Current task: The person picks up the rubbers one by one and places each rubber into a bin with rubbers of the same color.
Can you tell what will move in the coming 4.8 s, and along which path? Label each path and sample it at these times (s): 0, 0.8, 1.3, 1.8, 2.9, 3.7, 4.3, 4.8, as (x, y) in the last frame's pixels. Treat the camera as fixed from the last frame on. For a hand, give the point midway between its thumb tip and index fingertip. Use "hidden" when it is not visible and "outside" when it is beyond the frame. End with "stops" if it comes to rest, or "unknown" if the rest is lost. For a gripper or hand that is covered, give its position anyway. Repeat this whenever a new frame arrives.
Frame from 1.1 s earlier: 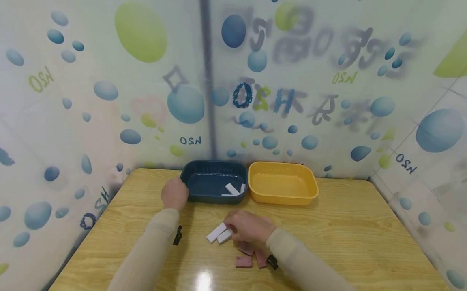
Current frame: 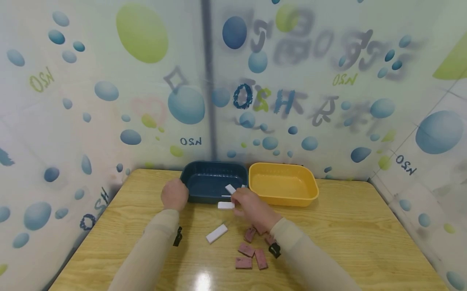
white rectangular eraser: (226, 205) (231, 190) (231, 189) (230, 189) (226, 189) (230, 193) stops
right hand: (229, 207) (233, 194) (232, 193) (230, 193) (226, 192) (227, 193) (223, 205) (220, 221)

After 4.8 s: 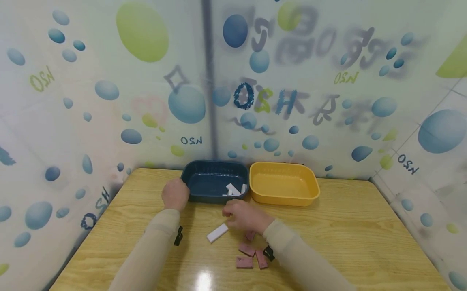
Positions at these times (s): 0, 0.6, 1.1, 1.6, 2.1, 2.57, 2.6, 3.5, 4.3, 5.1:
white rectangular eraser: (217, 233) (217, 233) (218, 233) (217, 232) (219, 225) (222, 215) (223, 214) (232, 200) (233, 194) (232, 188)
right hand: (221, 221) (221, 230) (222, 231) (222, 230) (223, 222) (227, 213) (228, 213) (237, 201) (239, 197) (235, 190)

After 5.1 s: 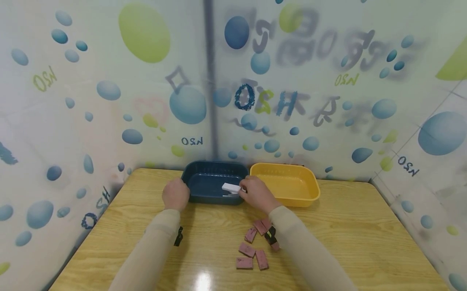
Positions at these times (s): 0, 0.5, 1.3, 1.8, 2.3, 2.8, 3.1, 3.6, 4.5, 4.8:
left hand: (178, 190) (178, 190) (177, 189) (178, 189) (178, 189) (177, 189) (177, 190) (177, 191) (177, 183) (182, 181)
right hand: (235, 191) (231, 190) (226, 186) (224, 185) (231, 186) (241, 186) (246, 186) (258, 186) (287, 186) (297, 186)

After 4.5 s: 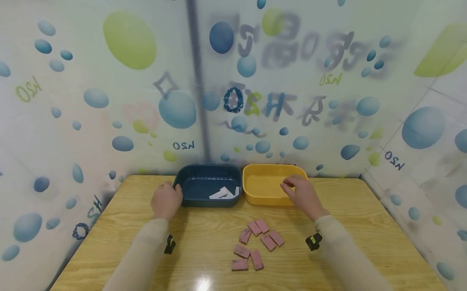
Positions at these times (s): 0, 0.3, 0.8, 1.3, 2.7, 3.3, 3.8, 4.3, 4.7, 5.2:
left hand: (170, 188) (174, 185) (181, 186) (193, 188) (223, 213) (231, 226) (239, 236) (244, 236) (242, 238) (240, 240)
right hand: (278, 185) (288, 185) (303, 182) (310, 185) (307, 194) stops

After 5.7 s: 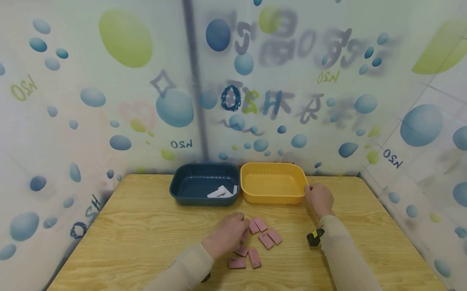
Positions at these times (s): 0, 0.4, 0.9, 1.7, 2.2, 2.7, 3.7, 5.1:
pink rectangular eraser: (244, 234) (243, 235) (242, 234) (246, 207) (248, 195) (249, 189) (253, 189) hidden
left hand: (239, 237) (241, 233) (239, 231) (242, 204) (245, 194) (245, 188) (251, 187) (251, 198)

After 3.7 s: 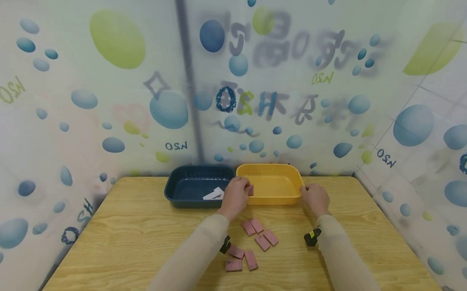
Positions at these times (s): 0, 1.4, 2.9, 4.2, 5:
left hand: (247, 188) (247, 199) (246, 222) (241, 225) (241, 225)

